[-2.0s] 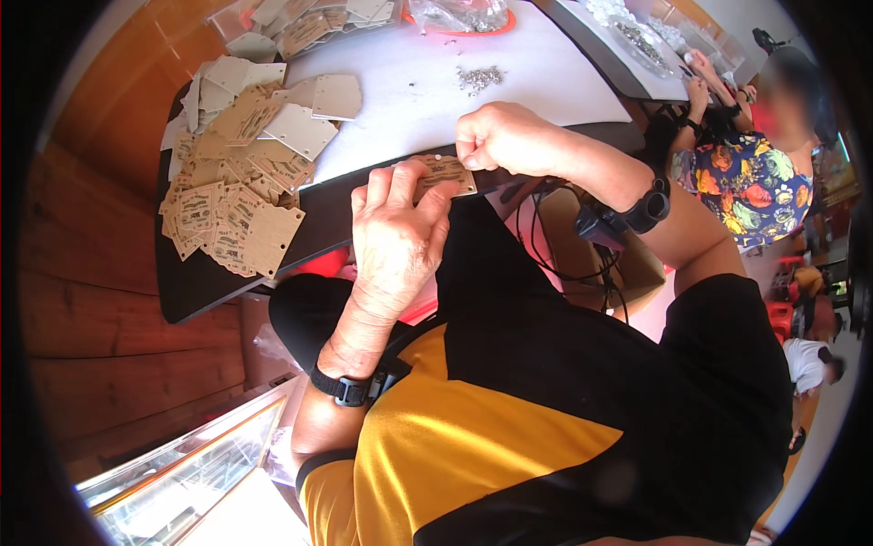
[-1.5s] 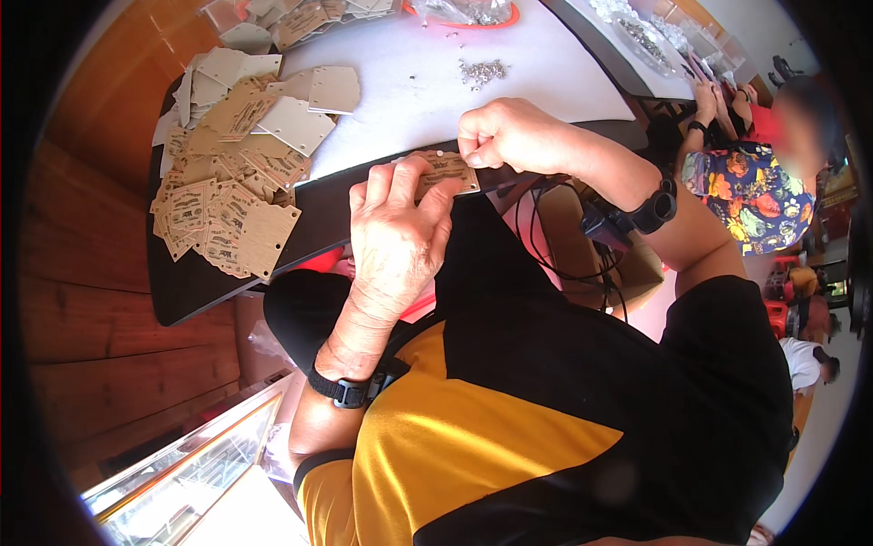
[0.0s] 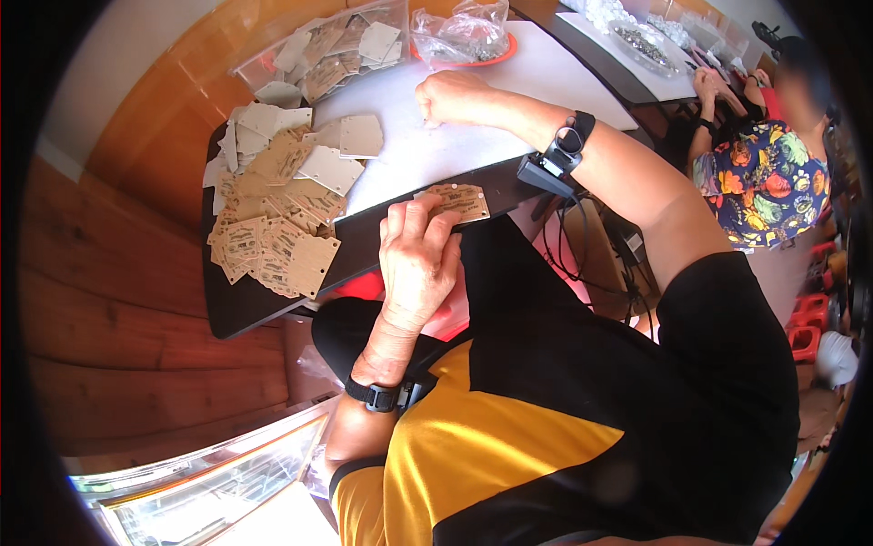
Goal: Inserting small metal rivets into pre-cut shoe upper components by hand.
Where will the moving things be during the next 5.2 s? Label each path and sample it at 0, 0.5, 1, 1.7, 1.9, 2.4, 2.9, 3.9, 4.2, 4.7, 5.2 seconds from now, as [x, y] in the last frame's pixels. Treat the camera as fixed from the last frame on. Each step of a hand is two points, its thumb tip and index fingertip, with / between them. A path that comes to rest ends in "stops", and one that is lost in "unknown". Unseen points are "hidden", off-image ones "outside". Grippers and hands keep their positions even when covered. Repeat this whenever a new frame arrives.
left hand: [452, 239]/[456, 217] [442, 243]/[450, 219] [439, 250]/[448, 224] [440, 253]/[449, 225] stops
right hand: [430, 122]/[430, 115] [429, 119]/[428, 116] [432, 194]/[432, 189] [436, 189]/[438, 185] [433, 190]/[438, 186] [437, 192]/[440, 189] [450, 194]/[450, 188] [435, 186]/[437, 183] [430, 186]/[433, 185] stops

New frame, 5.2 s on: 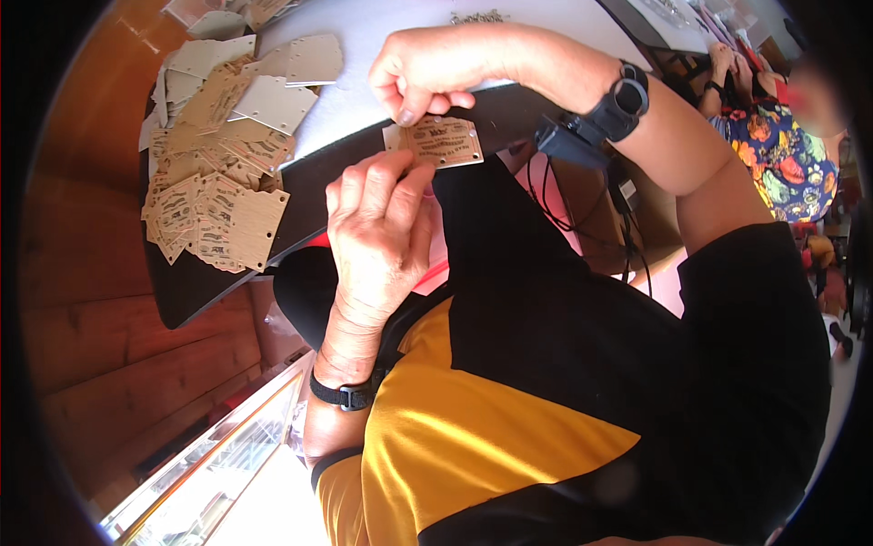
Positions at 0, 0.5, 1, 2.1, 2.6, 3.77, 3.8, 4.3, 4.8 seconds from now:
left hand: [417, 208]/[431, 168] [412, 207]/[426, 173] [393, 194]/[394, 170] [403, 121]/[397, 106] outside outside outside outside outside
right hand: [402, 123]/[409, 118] [404, 123]/[409, 114] [466, 149]/[474, 140] outside outside outside outside outside outside

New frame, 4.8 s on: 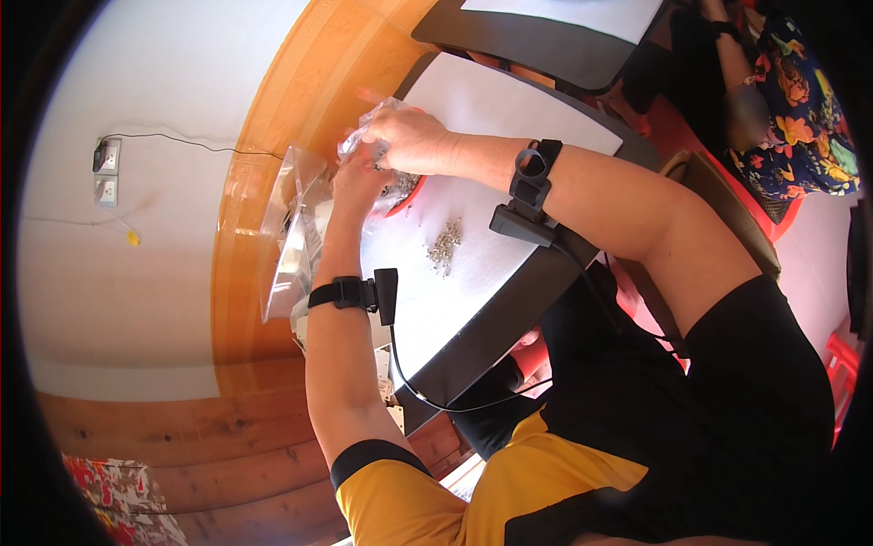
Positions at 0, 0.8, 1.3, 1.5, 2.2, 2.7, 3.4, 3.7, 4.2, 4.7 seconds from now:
clear plastic bag of rivets: [387, 164] [387, 162] [382, 166] [387, 165] [379, 170] [370, 177] stops
handful of metal rivets: hidden hidden [378, 176] [375, 173] [358, 198] [359, 253] [401, 254] [405, 264] stops
left hand: [389, 175]/[380, 167] [413, 172]/[397, 144] [377, 164]/[382, 150] [363, 151]/[371, 149] [354, 163]/[359, 180] [366, 226]/[375, 246] [408, 249]/[402, 251] [412, 270]/[402, 256] [434, 278]/[397, 251] [446, 293]/[405, 260]
right hand: [384, 158]/[371, 146] [392, 157]/[383, 145] [396, 154]/[387, 144] [398, 156]/[388, 148] [412, 181]/[399, 175] [414, 176]/[400, 170] [415, 174]/[399, 170] [409, 178]/[397, 171] [408, 174]/[397, 167] [402, 168]/[394, 165]

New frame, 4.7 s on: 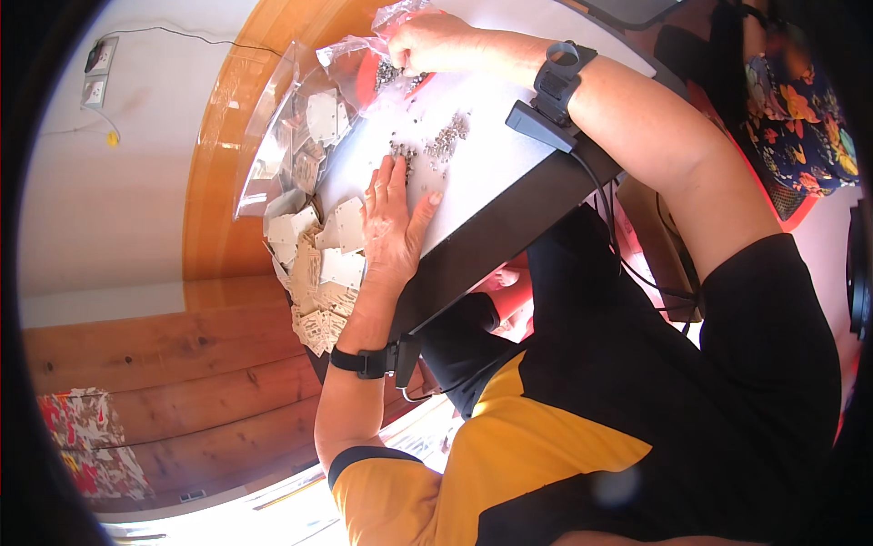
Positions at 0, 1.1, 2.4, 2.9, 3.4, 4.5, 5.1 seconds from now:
handful of metal rivets: [402, 154] [411, 189] [375, 218] stops
left hand: [439, 197]/[398, 160] [430, 247]/[393, 206] [357, 234]/[351, 217] [439, 379]/[433, 370] [436, 313]/[433, 306] [447, 333]/[440, 327] [441, 355]/[437, 349]
right hand: [410, 67]/[402, 64] [380, 64]/[383, 65] [481, 75]/[480, 70] [479, 89]/[477, 88] [427, 251]/[419, 255] [441, 255]/[437, 253] [441, 266]/[437, 267]

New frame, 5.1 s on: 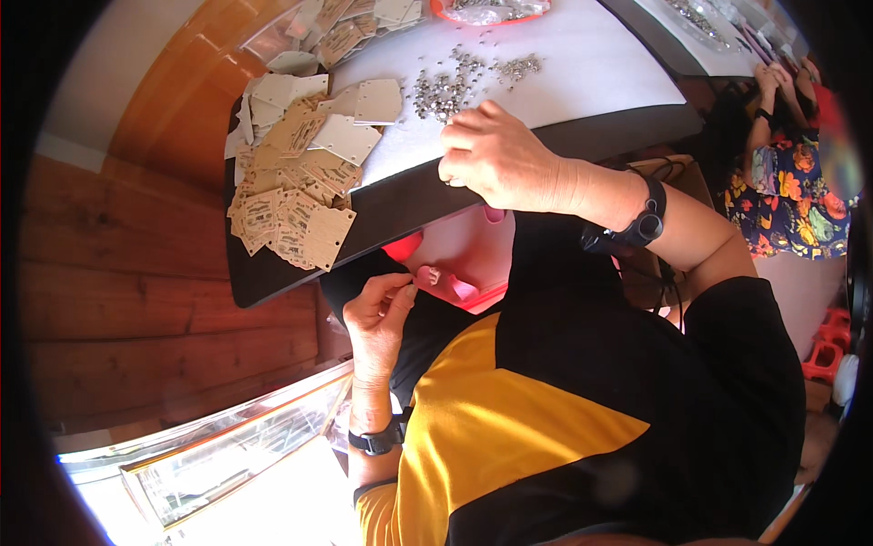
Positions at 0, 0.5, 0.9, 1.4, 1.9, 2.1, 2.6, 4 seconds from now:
white shoe piece with holes: [345, 139] [345, 139] [345, 139] [345, 139] [337, 122] [330, 113] [386, 158] [449, 187]
tan shoe piece with holes: [326, 236] [326, 236] [329, 228] [321, 221] [309, 224] [308, 228] [357, 219] [442, 164]
left hand: [409, 288]/[406, 279] [346, 280]/[338, 274] [334, 257]/[319, 237] [330, 242]/[306, 217] [311, 235]/[286, 212] [303, 234]/[284, 216] [339, 223]/[335, 208] [434, 190]/[419, 164]
right hand: [459, 177]/[457, 175] [479, 208]/[482, 194] [478, 126]/[488, 121] [378, 128]/[362, 102] [335, 115]/[321, 90] [324, 102]/[317, 89] [370, 137]/[359, 132] [478, 182]/[475, 168]

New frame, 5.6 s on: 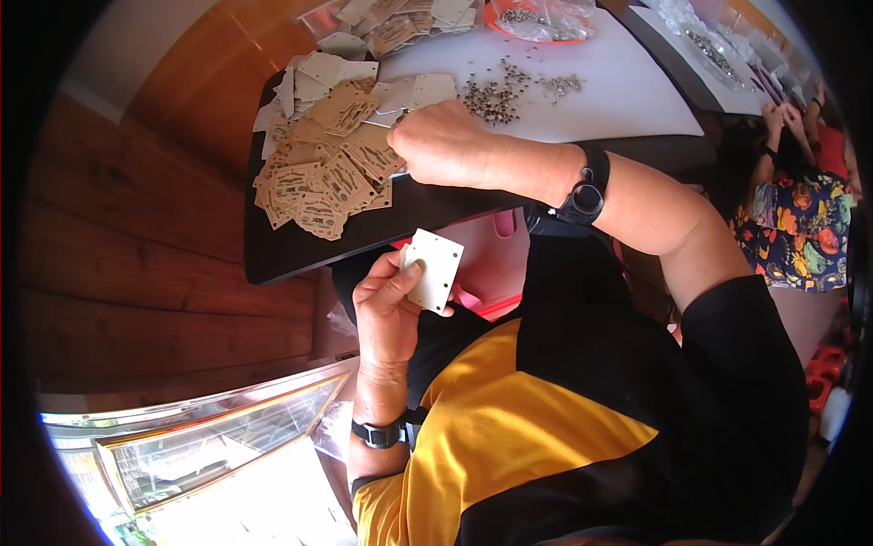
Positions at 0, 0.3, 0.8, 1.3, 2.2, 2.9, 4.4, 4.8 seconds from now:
white shoe piece with holes: [431, 269] [431, 274] [455, 208] [499, 169] stops
tan shoe piece with holes: hidden [413, 243] [432, 179] hidden hidden hidden hidden hidden
left hand: [412, 265]/[424, 253] [426, 268]/[428, 255] [455, 205]/[451, 187] [497, 174]/[494, 151] [498, 165]/[495, 151] [499, 165]/[495, 146] [506, 179]/[502, 156] [499, 176]/[495, 155]
right hand: [421, 157]/[415, 154] [419, 155]/[413, 149] [509, 92]/[506, 89] [522, 151]/[526, 142] [564, 101]/[564, 98] [548, 113]/[543, 104] [562, 101]/[555, 97] [560, 101]/[553, 98]

